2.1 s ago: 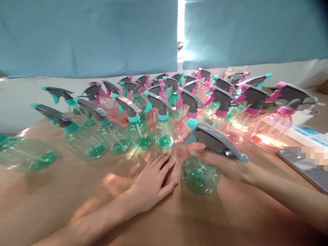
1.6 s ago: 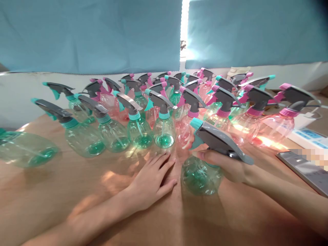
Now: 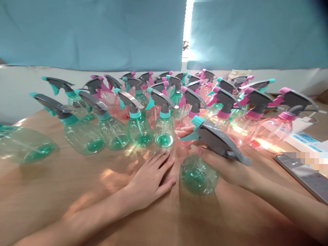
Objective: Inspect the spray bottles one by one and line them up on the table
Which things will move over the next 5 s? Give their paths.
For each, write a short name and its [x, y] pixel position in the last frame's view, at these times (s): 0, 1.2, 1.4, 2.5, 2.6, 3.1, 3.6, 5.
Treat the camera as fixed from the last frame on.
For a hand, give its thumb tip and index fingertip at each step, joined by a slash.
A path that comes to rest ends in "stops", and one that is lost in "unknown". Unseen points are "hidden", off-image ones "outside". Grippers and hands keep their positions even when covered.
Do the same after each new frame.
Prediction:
right hand: [195, 149]/[181, 134] [196, 150]/[206, 161] [196, 150]/[204, 161] [195, 149]/[183, 132] stops

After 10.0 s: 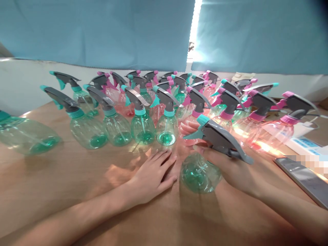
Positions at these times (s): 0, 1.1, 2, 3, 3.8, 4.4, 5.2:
green spray bottle with grey and teal trigger head: [204, 162] [204, 162] hidden [203, 169] [168, 176] [99, 205] [94, 210]
left hand: [176, 176]/[178, 157] [176, 176]/[178, 158] [176, 177]/[178, 157] [177, 189]/[183, 163] [166, 205]/[164, 163] [112, 237]/[108, 179] [107, 240]/[101, 185]
right hand: [196, 146]/[190, 147] [197, 147]/[192, 141] unknown

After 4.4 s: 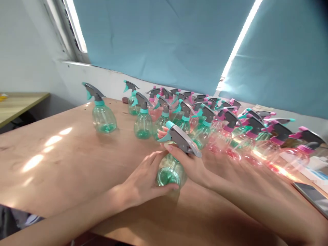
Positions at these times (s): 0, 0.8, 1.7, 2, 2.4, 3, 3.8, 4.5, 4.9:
green spray bottle with grey and teal trigger head: [173, 164] [169, 167] [128, 147] [118, 133] [120, 123] [124, 120] [124, 115] stops
green spray bottle with grey and teal trigger head: [143, 120] [143, 120] [143, 120] [143, 120] [143, 120] [143, 122] [168, 157] [223, 166] [225, 163]
left hand: [178, 188]/[172, 152] [170, 192]/[169, 154] [136, 156]/[128, 136] [122, 141]/[113, 127] [124, 128]/[117, 116] [127, 125]/[120, 114] [177, 169]/[170, 140] [244, 189]/[233, 148] [240, 186]/[228, 148]
right hand: [166, 146]/[161, 134] [162, 148]/[161, 145] [111, 136]/[116, 124] [119, 125]/[122, 113] [138, 98]/[140, 89] [138, 101]/[142, 97] [167, 127]/[164, 119] unknown

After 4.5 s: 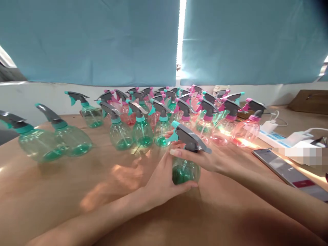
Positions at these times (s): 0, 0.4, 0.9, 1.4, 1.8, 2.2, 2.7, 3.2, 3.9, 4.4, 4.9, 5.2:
green spray bottle with grey and teal trigger head: [187, 161] [186, 158] [191, 155] [190, 153] [190, 153] [190, 152] [192, 151] stops
left hand: [197, 185]/[184, 144] [196, 182]/[183, 144] [184, 181]/[180, 152] [181, 179]/[178, 158] [181, 179]/[177, 159] [181, 179]/[178, 159] [179, 175]/[178, 159] [173, 166]/[172, 155] [171, 167]/[172, 155] [171, 168]/[172, 157] [172, 167]/[174, 156] [173, 169]/[175, 156]

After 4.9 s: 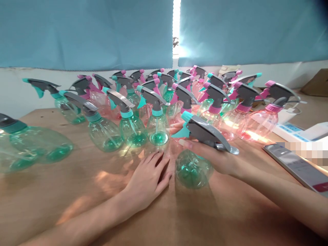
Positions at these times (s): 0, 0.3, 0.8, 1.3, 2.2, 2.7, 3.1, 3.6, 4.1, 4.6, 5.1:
right hand: [180, 143]/[205, 151] [181, 146]/[174, 143] [180, 147]/[173, 137] [181, 151]/[175, 147] [184, 149]/[182, 150] [185, 148]/[181, 144] [185, 147]/[181, 146] [181, 148]/[177, 141] [182, 149]/[177, 143] [184, 148]/[181, 146] [185, 149]/[182, 145]

